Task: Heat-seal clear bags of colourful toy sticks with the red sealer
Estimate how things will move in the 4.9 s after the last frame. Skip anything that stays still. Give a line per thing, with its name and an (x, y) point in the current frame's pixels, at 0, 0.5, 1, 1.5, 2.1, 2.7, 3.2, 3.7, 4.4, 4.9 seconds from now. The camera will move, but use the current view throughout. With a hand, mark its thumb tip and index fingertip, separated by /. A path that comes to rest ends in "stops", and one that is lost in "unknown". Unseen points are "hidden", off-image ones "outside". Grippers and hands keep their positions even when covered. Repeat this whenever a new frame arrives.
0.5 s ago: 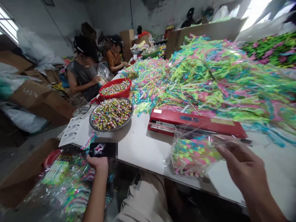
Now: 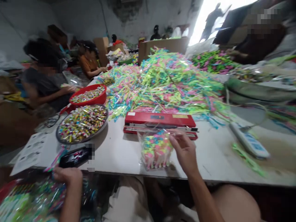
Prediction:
black smartphone: (82, 159) (89, 148) stops
clear bag of colourful toy sticks: (156, 148) (156, 146) (158, 146) (158, 142) (163, 178) (161, 167) (160, 163) (158, 162) (157, 158) (156, 147)
right hand: (169, 137)/(169, 133) (180, 128)/(173, 128) (174, 132)/(176, 127) (178, 128)/(173, 126) (197, 149)/(190, 155) (177, 133)/(174, 141) (175, 131)/(173, 139) (175, 132)/(173, 137) (173, 132)/(173, 138) (181, 121)/(178, 122)

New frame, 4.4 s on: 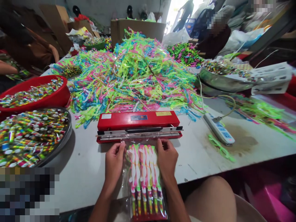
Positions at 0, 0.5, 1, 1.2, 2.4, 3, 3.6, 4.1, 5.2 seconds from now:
clear bag of colourful toy sticks: (144, 178) (142, 170) stops
left hand: (125, 141)/(127, 145) (123, 132)/(124, 130) (122, 128)/(123, 130) (123, 128)/(122, 130) (127, 128)/(123, 127) (133, 127)/(127, 127) (129, 123)/(126, 126) (130, 124)/(126, 126) (133, 136)/(122, 127)
right hand: (159, 136)/(158, 141) (168, 124)/(163, 124) (166, 128)/(162, 130) (158, 125)/(156, 126) (142, 123)/(140, 125) (146, 125)/(141, 126) (144, 126)/(147, 127) (151, 128)/(151, 127) (154, 132)/(158, 125)

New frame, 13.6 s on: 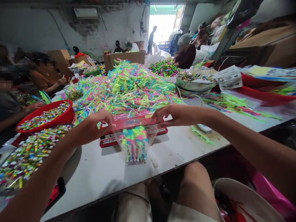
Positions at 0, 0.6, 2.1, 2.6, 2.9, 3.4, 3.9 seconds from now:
clear bag of colourful toy sticks: (135, 142) (133, 142) (144, 173) (145, 174) (143, 171) (141, 167) (140, 163)
left hand: (115, 127)/(110, 124) (120, 131)/(120, 129) (126, 143)/(126, 146) (124, 144)/(125, 150) (123, 143)/(124, 149) (121, 141)/(123, 149) (121, 140)/(122, 146)
right hand: (159, 128)/(158, 127) (143, 128)/(141, 128) (150, 133)/(150, 139) (151, 135)/(151, 140) (151, 134)/(152, 140) (149, 135)/(150, 141) (149, 132)/(148, 136)

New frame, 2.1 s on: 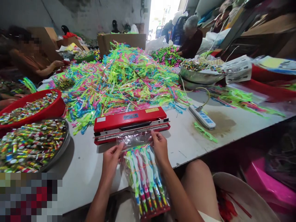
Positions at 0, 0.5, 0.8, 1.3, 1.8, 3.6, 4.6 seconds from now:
clear bag of colourful toy sticks: (144, 175) (144, 175) (143, 172) (140, 168) (139, 164) (138, 162) (138, 162)
left hand: (124, 142)/(124, 144) (122, 143)/(123, 148) (121, 142)/(122, 148) (118, 139)/(120, 147) (118, 138)/(119, 144) (118, 122)/(115, 124) (118, 126)/(115, 126)
right hand: (152, 130)/(151, 136) (151, 132)/(151, 137) (152, 131)/(152, 137) (150, 133)/(150, 138) (149, 129)/(148, 133) (145, 118)/(149, 119) (143, 122)/(147, 122)

